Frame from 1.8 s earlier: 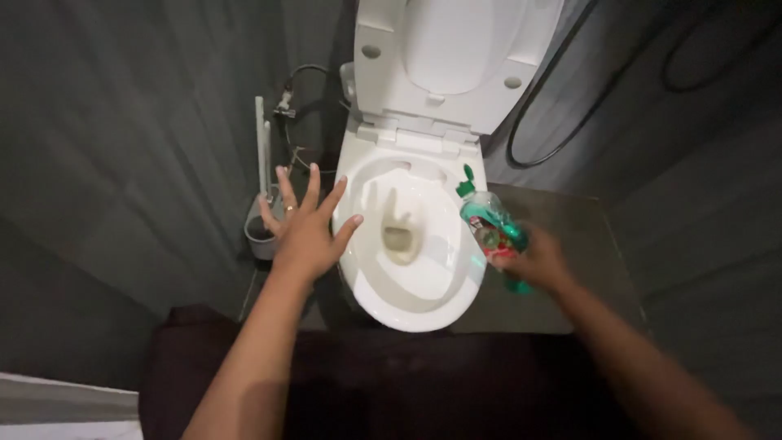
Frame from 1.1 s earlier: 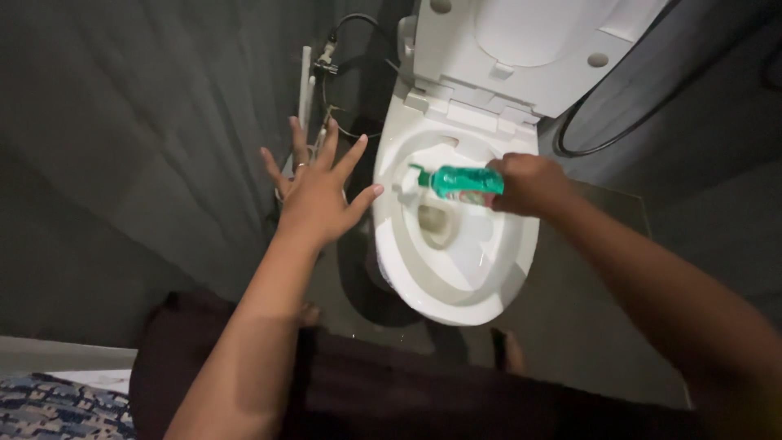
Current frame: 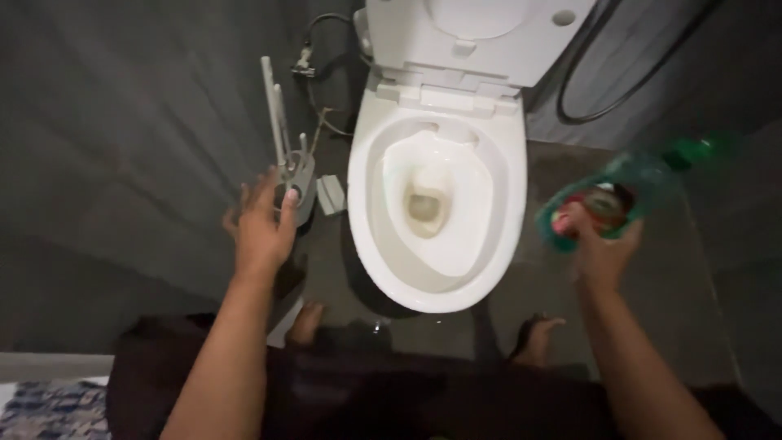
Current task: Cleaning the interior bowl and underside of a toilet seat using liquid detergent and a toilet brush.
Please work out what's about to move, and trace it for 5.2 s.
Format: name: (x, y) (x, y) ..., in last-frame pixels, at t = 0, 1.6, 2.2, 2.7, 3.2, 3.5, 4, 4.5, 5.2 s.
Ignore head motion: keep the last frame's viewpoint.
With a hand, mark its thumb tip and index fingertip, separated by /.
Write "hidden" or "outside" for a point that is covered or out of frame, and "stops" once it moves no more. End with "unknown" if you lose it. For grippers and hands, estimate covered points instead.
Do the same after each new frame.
green detergent bottle: (611, 202) (524, 292) stops
white long-handled toilet brush: (275, 126) (259, 138) (224, 70) (461, 251) (466, 215) (461, 207) (463, 204) (467, 206) (463, 180)
left hand: (296, 197)/(274, 168) (267, 154)/(250, 150) (223, 54)/(222, 62) (453, 257)/(469, 238) (345, 211)/(334, 174) (325, 185)/(309, 147) (389, 233)/(393, 170) (382, 199)/(374, 152) (399, 209)/(395, 164)

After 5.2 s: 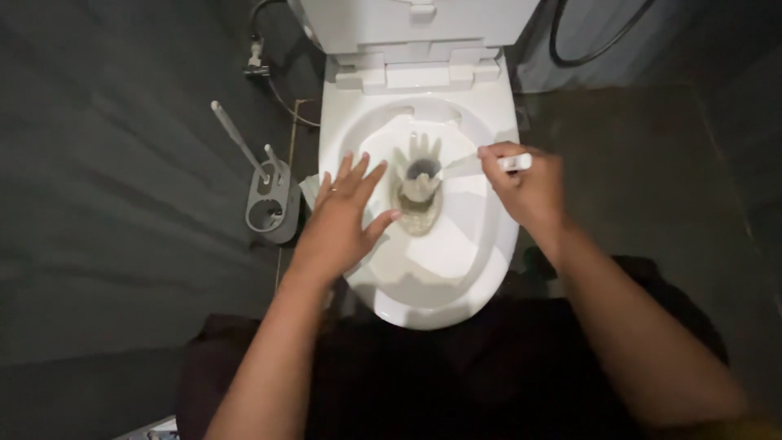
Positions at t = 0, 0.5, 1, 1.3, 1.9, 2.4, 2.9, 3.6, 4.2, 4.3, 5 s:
white long-handled toilet brush: (468, 169) (480, 173) (456, 188) (467, 172) (452, 199) (439, 190) (481, 148) (453, 192) (481, 177) (487, 185) (443, 223)
left hand: (397, 217)/(383, 164) (389, 190)/(360, 141) (393, 194)/(373, 143) (382, 195)/(356, 145) (376, 178)/(346, 139) (363, 170)/(333, 130) (360, 168)/(333, 127) (349, 172)/(322, 130) (353, 175)/(326, 131) (351, 173)/(322, 128) (350, 183)/(326, 140)
right hand: (478, 160)/(480, 159) (499, 167)/(496, 169) (468, 191)/(467, 186) (482, 173)/(483, 170) (465, 200)/(465, 195) (451, 185)/(449, 180) (503, 125)/(496, 136) (477, 205)/(465, 191) (509, 149)/(507, 155) (518, 152)/(516, 159) (470, 234)/(458, 221)

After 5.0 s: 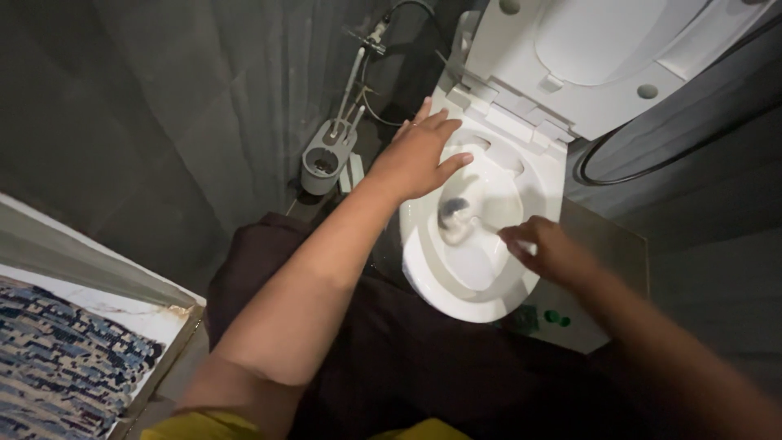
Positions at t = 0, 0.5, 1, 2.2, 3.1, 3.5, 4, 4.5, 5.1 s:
white long-handled toilet brush: (491, 230) (507, 232) (500, 239) (492, 227) (523, 218) (558, 193) (554, 187) (530, 220) (511, 210)
left hand: (468, 160)/(456, 120) (466, 160)/(454, 122) (466, 162)/(456, 124) (466, 162)/(454, 120) (462, 157)/(449, 114) (463, 154)/(450, 110) (460, 153)/(447, 110) (461, 152)/(448, 109) (457, 151)/(442, 105)
right hand: (512, 246)/(505, 233) (534, 230)/(527, 231) (532, 256)/(520, 251) (519, 231)/(508, 230) (533, 233)/(530, 229) (580, 193)/(574, 206) (579, 189)/(573, 190) (545, 235)/(540, 223) (538, 203)/(535, 203)

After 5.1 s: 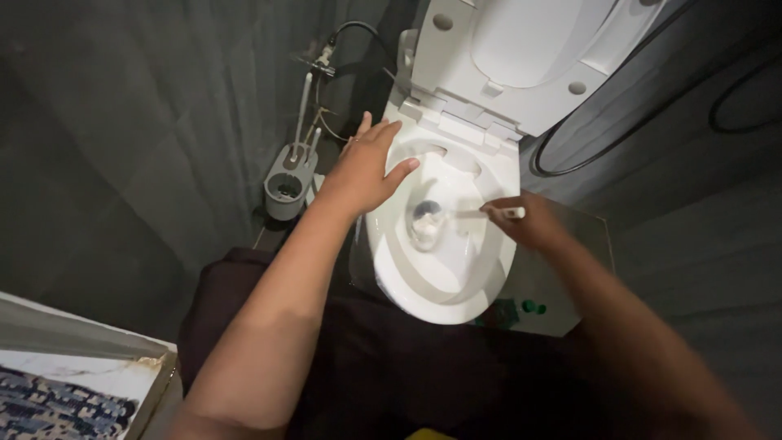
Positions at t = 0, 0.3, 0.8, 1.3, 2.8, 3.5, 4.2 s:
white long-handled toilet brush: (474, 214) (478, 205) (482, 192) (476, 179) (463, 208) (449, 224) (451, 232)
right hand: (497, 204)/(495, 204) (511, 189)/(507, 193) (508, 178)/(502, 182) (503, 160)/(497, 166) (476, 207)/(473, 207) (455, 232)/(462, 234) (461, 241)/(461, 241)

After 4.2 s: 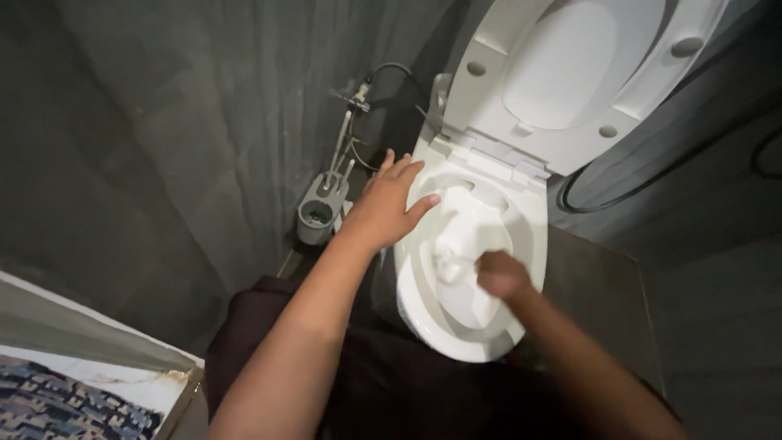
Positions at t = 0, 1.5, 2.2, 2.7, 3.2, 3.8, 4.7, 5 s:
white long-handled toilet brush: (474, 264) (498, 264) (494, 247) (477, 254) (489, 265) (495, 286) (480, 292) (470, 292)
right hand: (483, 273)/(484, 273) (516, 271)/(514, 265) (511, 233)/(532, 244) (496, 253)/(500, 256) (504, 269)/(503, 267) (522, 302)/(520, 293) (494, 309)/(492, 307) (485, 315)/(483, 306)

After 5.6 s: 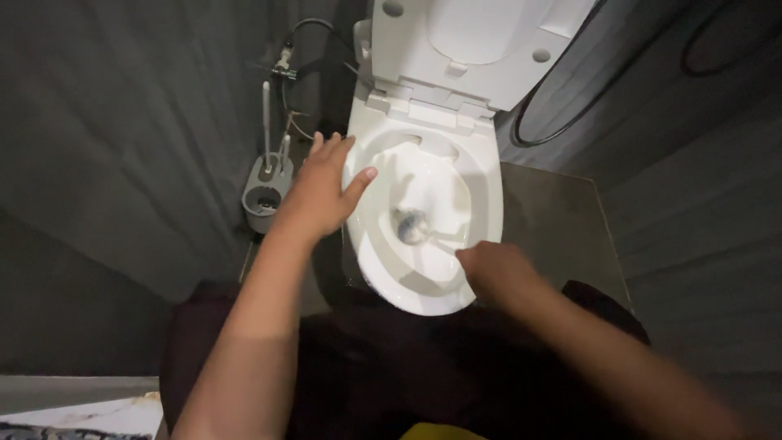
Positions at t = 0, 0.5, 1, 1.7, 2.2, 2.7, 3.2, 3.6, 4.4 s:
white long-handled toilet brush: (451, 247) (439, 238) (437, 229) (473, 199) (480, 189) (535, 223) (519, 237) (504, 248) (499, 261)
right hand: (466, 263)/(464, 260) (452, 252)/(447, 249) (449, 254)/(449, 246) (495, 209)/(489, 203) (520, 185)/(507, 186) (584, 235)/(568, 226) (549, 253)/(541, 243) (534, 256)/(539, 260) (527, 270)/(534, 272)

